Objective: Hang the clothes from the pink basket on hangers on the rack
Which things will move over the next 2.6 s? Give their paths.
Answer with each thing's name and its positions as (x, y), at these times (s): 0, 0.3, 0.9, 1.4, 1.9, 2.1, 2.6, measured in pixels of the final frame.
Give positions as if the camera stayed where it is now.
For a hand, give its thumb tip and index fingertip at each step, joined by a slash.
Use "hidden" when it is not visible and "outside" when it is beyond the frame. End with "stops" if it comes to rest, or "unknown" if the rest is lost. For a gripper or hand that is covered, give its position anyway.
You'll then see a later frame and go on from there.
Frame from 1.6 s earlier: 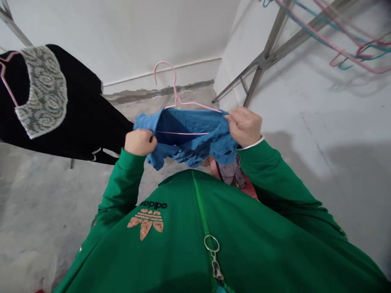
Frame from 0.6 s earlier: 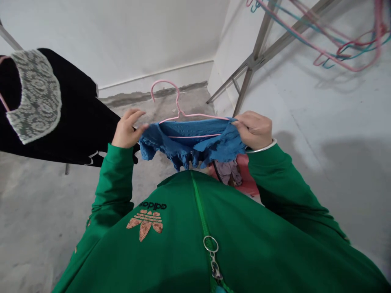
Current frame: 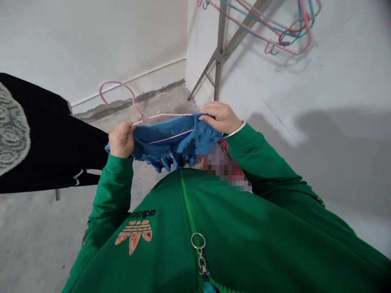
blue ruffled blouse: (168, 145) (164, 139) (166, 136) (164, 161) (109, 159) (84, 158) (57, 156)
pink wire hanger: (147, 121) (130, 121) (139, 117) (138, 139) (49, 109) outside outside
left hand: (133, 127)/(135, 126) (119, 127)/(121, 127) (124, 134)/(125, 130) (116, 145)/(120, 139) (121, 172)/(123, 169) (116, 180)/(119, 177) (105, 195)/(109, 192)
right hand: (199, 118)/(199, 118) (214, 109)/(214, 102) (201, 104)/(198, 108) (182, 148)/(185, 152) (106, 138)/(115, 141) (63, 138)/(78, 141) (32, 137)/(53, 140)

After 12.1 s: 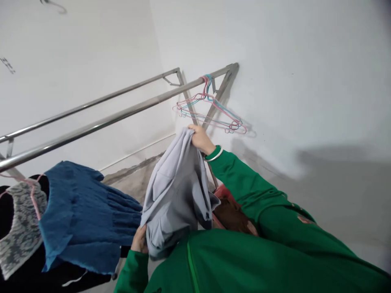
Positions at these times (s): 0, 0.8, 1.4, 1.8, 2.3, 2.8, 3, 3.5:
light grey shirt: (177, 191) (172, 241) (168, 230) (155, 211) (153, 207) (156, 208) (152, 211) (162, 203)
pink wire hanger: (205, 99) (204, 98) (206, 98) (206, 173) (204, 198) (199, 190) (207, 193) (193, 200)
left hand: (153, 223)/(154, 217) (163, 230)/(157, 225) (156, 213)/(149, 209) (135, 190)/(130, 192) (141, 187)/(137, 189) (142, 188)/(139, 188) (135, 192)/(134, 191) (156, 191)/(153, 189)
right hand: (187, 135)/(181, 137) (215, 111)/(217, 104) (217, 111)/(218, 112) (208, 168)/(205, 169) (207, 196)/(205, 201) (198, 188)/(199, 192) (209, 191)/(209, 194) (192, 200)/(194, 205)

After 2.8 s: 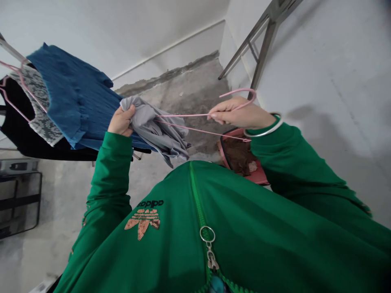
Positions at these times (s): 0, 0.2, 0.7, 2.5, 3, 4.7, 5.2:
light grey shirt: (154, 128) (151, 129) (160, 125) (168, 126) (162, 123) (165, 126) (167, 125)
pink wire hanger: (205, 119) (214, 125) (193, 130) (141, 114) (145, 103) (152, 106) (155, 103)
left hand: (137, 102)/(135, 102) (131, 106)/(131, 105) (154, 109)/(153, 107) (117, 126)/(120, 117) (115, 121)/(120, 104) (122, 119)/(125, 113) (117, 122)/(115, 120)
right hand: (209, 117)/(209, 122) (222, 123)/(220, 127) (196, 129)/(195, 134) unknown

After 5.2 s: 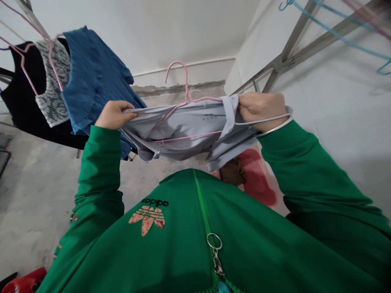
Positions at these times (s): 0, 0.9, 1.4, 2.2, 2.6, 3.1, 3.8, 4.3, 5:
light grey shirt: (186, 130) (213, 124) (213, 123) (205, 130) (205, 131) (204, 139) (191, 140) (195, 132) (197, 139)
pink wire hanger: (188, 107) (216, 96) (231, 93) (216, 102) (216, 108) (212, 116) (194, 116) (176, 113) (181, 121)
left hand: (137, 116)/(135, 113) (153, 123)/(149, 111) (148, 111)/(146, 110) (151, 117)/(146, 116) (146, 110)/(144, 109) (168, 119)/(166, 105) (179, 118)/(176, 124) (163, 117)/(163, 121) (169, 121)/(170, 124)
right hand: (239, 105)/(234, 104) (270, 104)/(256, 106) (273, 109)/(263, 110) (258, 115)/(249, 116) (261, 122)/(249, 121) (259, 127)/(246, 125) (222, 128)/(230, 126) (274, 93)/(271, 102) (261, 108)/(256, 106)

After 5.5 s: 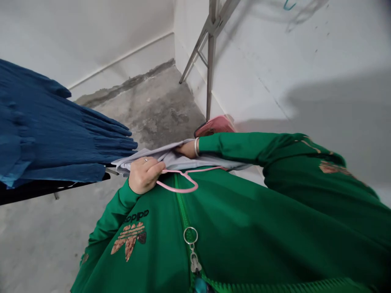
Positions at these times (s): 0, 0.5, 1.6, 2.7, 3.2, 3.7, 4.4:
light grey shirt: (168, 157) (184, 154) (146, 126) (147, 145) (160, 147) (102, 129) (66, 144)
pink wire hanger: (181, 173) (174, 167) (115, 115) (117, 121) (107, 97) outside outside
left hand: (163, 169)/(167, 169) (162, 164)/(167, 164) (101, 123)/(104, 120) (96, 123)/(102, 120) (89, 105)/(89, 94) (122, 162)/(128, 158) (124, 170)/(129, 167)

